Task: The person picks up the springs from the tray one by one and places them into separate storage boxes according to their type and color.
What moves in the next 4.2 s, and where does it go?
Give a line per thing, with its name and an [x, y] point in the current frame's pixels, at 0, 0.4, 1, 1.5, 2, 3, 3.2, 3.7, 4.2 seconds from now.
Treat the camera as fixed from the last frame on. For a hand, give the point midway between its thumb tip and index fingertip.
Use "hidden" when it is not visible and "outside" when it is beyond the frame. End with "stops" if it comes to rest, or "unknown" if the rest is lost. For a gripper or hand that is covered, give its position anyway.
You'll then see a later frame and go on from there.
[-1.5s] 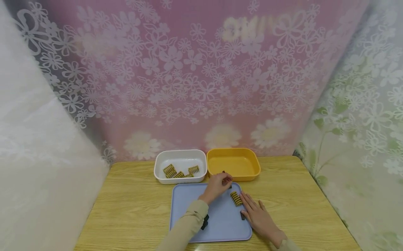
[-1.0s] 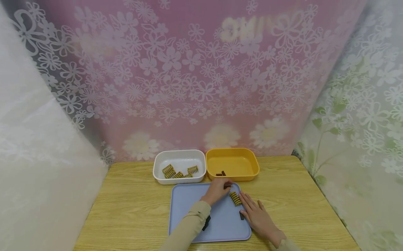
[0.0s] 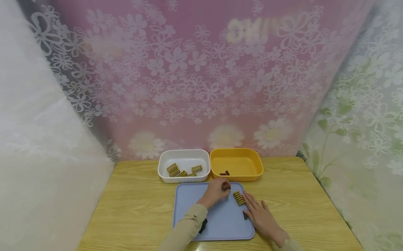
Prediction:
small dark brown spring: [227, 187] [224, 181] [226, 161] [236, 164] [255, 170] stops
large yellow spring: [239, 199] [239, 199] [239, 199] [239, 199] [239, 199] [239, 199] [239, 199] [235, 201] [229, 197]
left hand: [233, 188] [232, 182] [231, 166] [228, 169] [234, 166] [243, 184] [245, 194] [243, 203] [237, 198]

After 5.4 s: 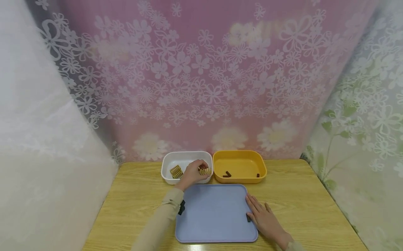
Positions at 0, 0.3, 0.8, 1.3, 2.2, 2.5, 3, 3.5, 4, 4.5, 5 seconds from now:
large yellow spring: [205, 172] [198, 166] [194, 165] [193, 166] [190, 166] stops
small dark brown spring: [249, 218] [249, 218] [249, 218] [249, 218] [249, 218] [249, 218] [249, 218] [249, 218] [248, 215] [236, 203] [229, 191]
left hand: [213, 172] [205, 166] [199, 165] [197, 166] [208, 168] [216, 176] [239, 195] [252, 214] [253, 217] [241, 203] [235, 192]

